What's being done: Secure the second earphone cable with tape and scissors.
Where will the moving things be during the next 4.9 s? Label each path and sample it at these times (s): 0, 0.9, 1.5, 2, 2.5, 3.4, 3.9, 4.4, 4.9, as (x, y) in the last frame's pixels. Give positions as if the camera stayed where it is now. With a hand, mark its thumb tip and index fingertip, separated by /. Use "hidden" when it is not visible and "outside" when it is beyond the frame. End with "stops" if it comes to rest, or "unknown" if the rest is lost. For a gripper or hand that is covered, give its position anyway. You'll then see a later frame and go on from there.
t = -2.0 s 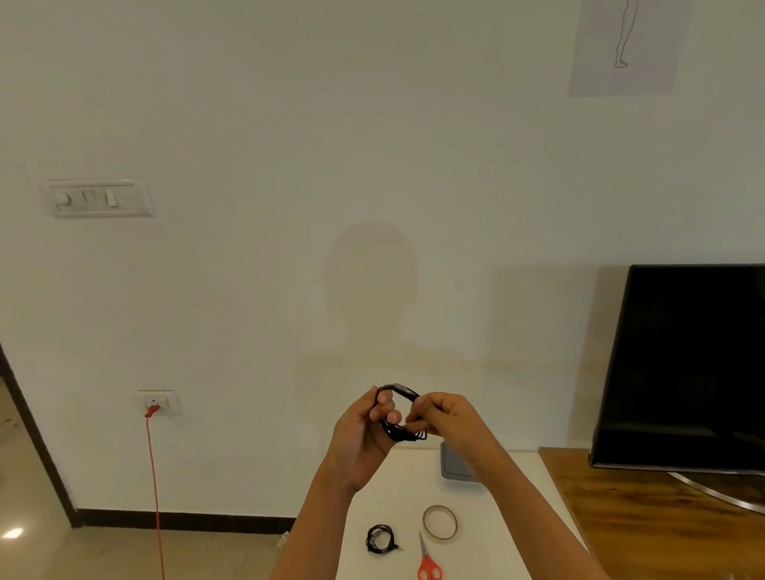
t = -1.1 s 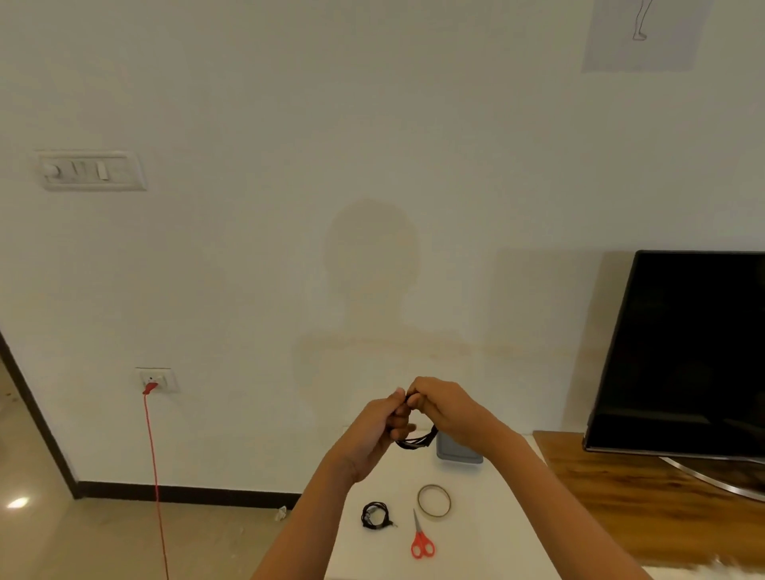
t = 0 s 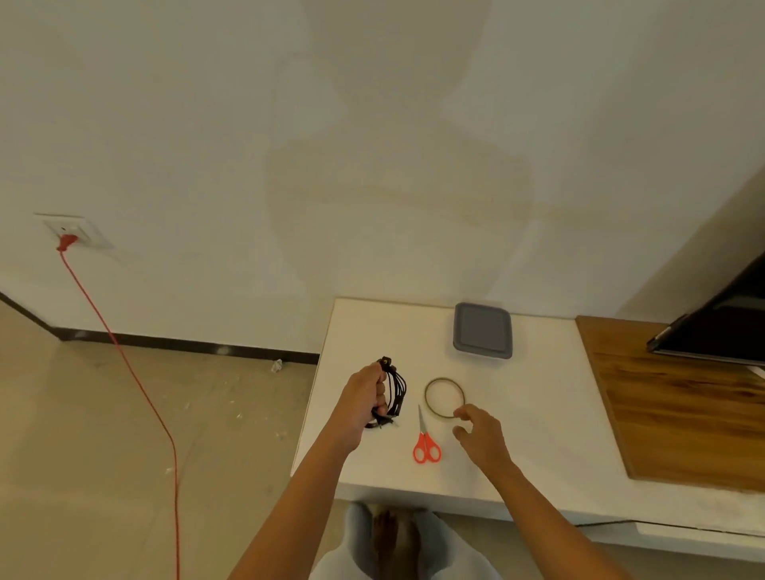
coiled black earphone cable: (390, 392) (399, 393) (421, 389) (441, 416) (426, 412) (413, 397) (459, 414) (453, 452) (465, 444)
roll of clear tape: (445, 397) (433, 374) (463, 409) (482, 428) (477, 435) (481, 500) (489, 516) (497, 524) (502, 524)
left hand: (378, 375)/(380, 382) (395, 345)/(406, 370) (459, 367)/(428, 385) (478, 373)/(478, 388) (466, 363)/(443, 368) (432, 386)/(448, 402) (456, 428)/(487, 428) (461, 451)/(493, 486) (453, 454)/(490, 484)
right hand: (452, 429)/(454, 415) (447, 395)/(441, 394) (458, 378)/(448, 412) (482, 435)/(464, 432) (485, 448)/(458, 440) (498, 452)/(480, 451) (491, 438)/(483, 459) (515, 451)/(482, 464) (489, 429)/(464, 442)

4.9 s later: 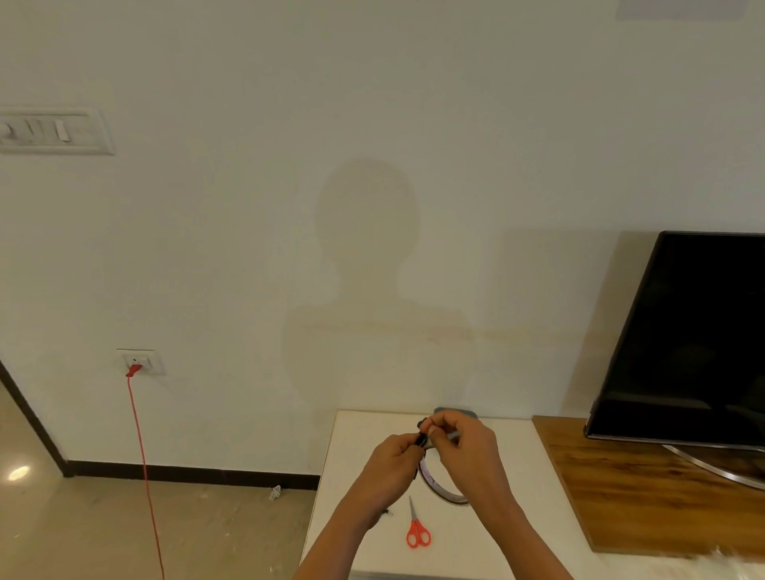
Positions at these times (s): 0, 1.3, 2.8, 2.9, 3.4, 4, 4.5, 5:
coiled black earphone cable: (422, 435) (398, 438) (410, 463) (409, 461) (408, 462) (408, 464) (384, 464) (387, 463)
roll of clear tape: (443, 476) (443, 489) hidden hidden hidden hidden (425, 454) (429, 451)
left hand: (417, 443)/(437, 458) (413, 444)/(420, 423) (420, 453)/(419, 447) (417, 450)/(417, 447) (412, 456)/(419, 447) (412, 459)/(419, 451) (393, 455)/(400, 451) (398, 458)/(402, 454)
right hand: (433, 426)/(420, 431) (416, 435)/(440, 436) (424, 430)/(425, 422) (417, 426)/(421, 418) (419, 437)/(417, 424) (419, 443)/(421, 426) (423, 451)/(421, 448) (424, 447)/(431, 452)

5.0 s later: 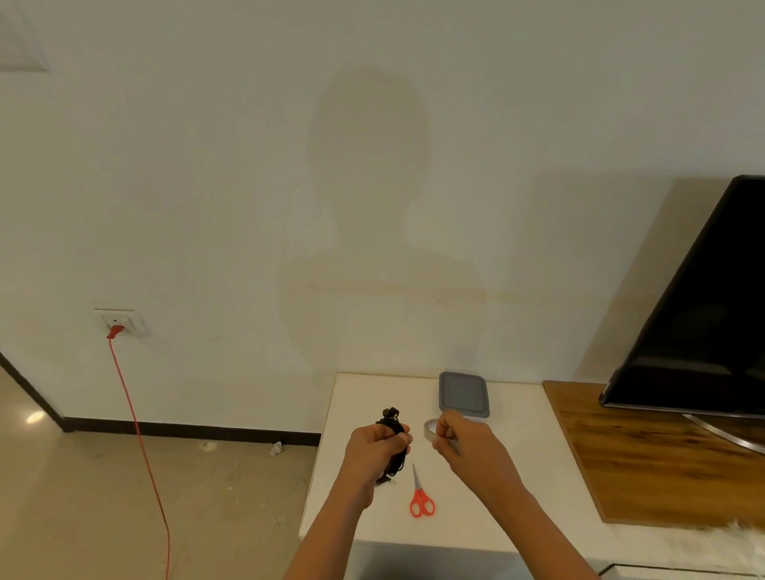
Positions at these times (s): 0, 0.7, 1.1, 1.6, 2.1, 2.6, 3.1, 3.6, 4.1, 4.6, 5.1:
coiled black earphone cable: (393, 447) (410, 439) (413, 457) (406, 464) (404, 468) (404, 471) (402, 473) (402, 468) (405, 443) (420, 410) (421, 424)
roll of clear tape: (440, 433) (451, 445) (458, 468) (449, 473) stops
red-handled scissors: (420, 495) (420, 495) (420, 495) (423, 501) (442, 530) (445, 516) (433, 490) (437, 507) (440, 512) (444, 518) (444, 518)
left hand: (405, 442)/(410, 437) (417, 444)/(422, 442) (419, 469)/(421, 468) (412, 473)/(415, 473) (412, 476)/(415, 474) (411, 480)/(415, 478) (410, 480)/(413, 478) (409, 469)/(413, 464) (413, 442)/(417, 437) (430, 410)/(434, 400) (435, 419)/(441, 407)
right hand: (435, 430)/(443, 436) (440, 452)/(450, 448) (442, 488)/(448, 485) (427, 502)/(431, 503) (449, 549)/(448, 547) (440, 506)/(438, 531) (427, 484)/(428, 500) (437, 511)/(444, 509) (427, 456)/(421, 446) (436, 408)/(432, 399) (428, 419)/(422, 420)

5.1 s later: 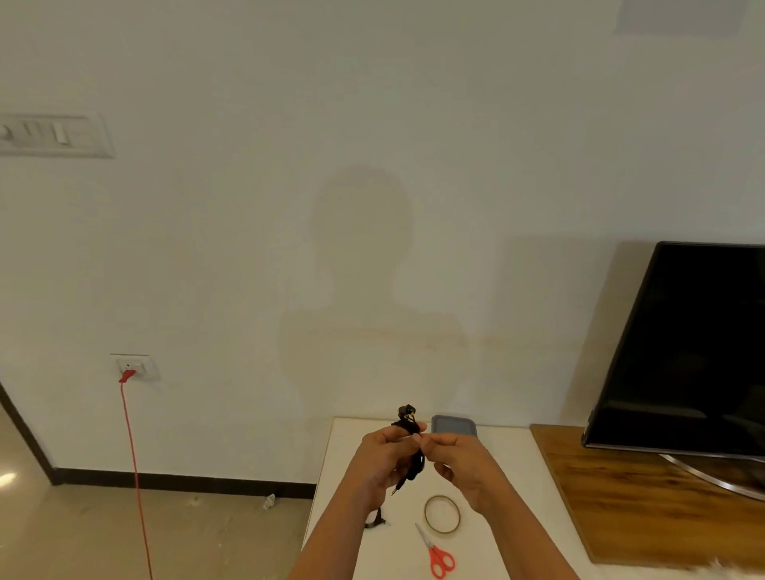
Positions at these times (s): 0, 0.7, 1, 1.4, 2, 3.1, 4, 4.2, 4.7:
coiled black earphone cable: (410, 446) (414, 454) (418, 457) (428, 457) (437, 456) (424, 458) (404, 449) (405, 450) (414, 448)
left hand: (422, 441)/(427, 430) (425, 444)/(422, 438) (425, 441)/(420, 437) (426, 447)/(431, 442) (421, 442)/(426, 455) (420, 457)/(422, 465) (408, 456)/(411, 460) stops
right hand: (416, 441)/(412, 442) (420, 441)/(413, 444) (423, 442)/(415, 444) (422, 446)/(420, 452) (423, 465)/(426, 463) (424, 478)/(425, 480) (410, 480)/(410, 467) (414, 479)/(412, 475) (415, 468)/(414, 457)

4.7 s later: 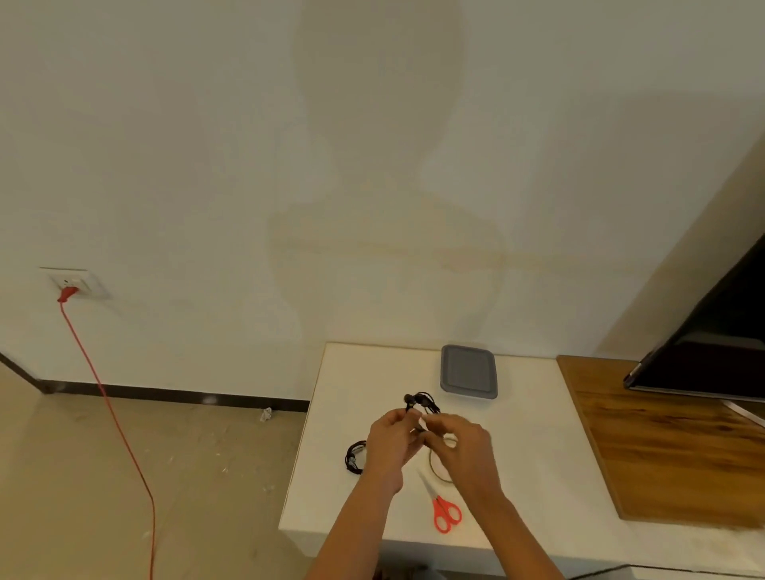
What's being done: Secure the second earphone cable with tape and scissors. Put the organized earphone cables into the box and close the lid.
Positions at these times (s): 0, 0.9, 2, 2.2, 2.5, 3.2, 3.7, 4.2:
coiled black earphone cable: (421, 408) (388, 438) (385, 426) (374, 420) (410, 410) (419, 424) stops
gray square lid: (469, 371) (444, 387) (488, 411) (502, 431) stops
clear plastic box: (469, 378) (444, 394) (422, 416) stops
left hand: (417, 416)/(422, 421) (391, 432)/(394, 439) (385, 425)/(383, 434) (367, 416)/(367, 419) (402, 411)/(407, 405) (399, 411)/(409, 419) (360, 457)/(350, 453) (362, 448)/(359, 446)
right hand: (422, 433)/(421, 419) (432, 434)/(434, 420) (516, 431)/(509, 426) (531, 462)/(532, 461) (458, 411)/(459, 399) (432, 418)/(433, 424) (378, 461)/(384, 468) (379, 451)/(383, 447)

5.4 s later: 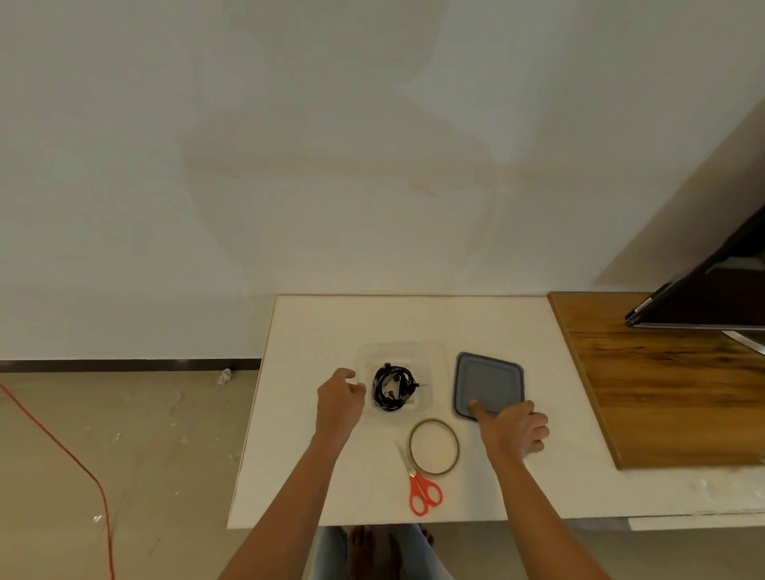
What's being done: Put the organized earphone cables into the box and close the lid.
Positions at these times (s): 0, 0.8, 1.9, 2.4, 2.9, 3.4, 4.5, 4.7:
roll of clear tape: (434, 447) (434, 447) (434, 447) (434, 447) (433, 446) (477, 341) stops
red-handled scissors: (420, 483) (420, 483) (420, 483) (420, 483) (420, 483) (420, 483) (519, 364) (518, 345)
gray square lid: (488, 386) (401, 380) (396, 379) (412, 335) (415, 332) (415, 332) (420, 327) (422, 325)
clear plastic box: (397, 379) (400, 385) (396, 385) (412, 340) (413, 340) (413, 340) (420, 334) (421, 332)
left hand: (358, 384)/(352, 374) (349, 386)/(357, 377) (358, 350)/(362, 367) (382, 337)/(375, 320) (384, 388)/(380, 387) (387, 406)/(387, 409) (400, 345)/(389, 343) (400, 342)/(389, 340)
right hand: (467, 409)/(520, 417) (360, 406)/(380, 382) (424, 346)/(423, 375) (448, 335)/(448, 327) (453, 448)/(459, 442) (487, 355)/(493, 360) (503, 382)/(509, 367) (501, 362)/(511, 347)

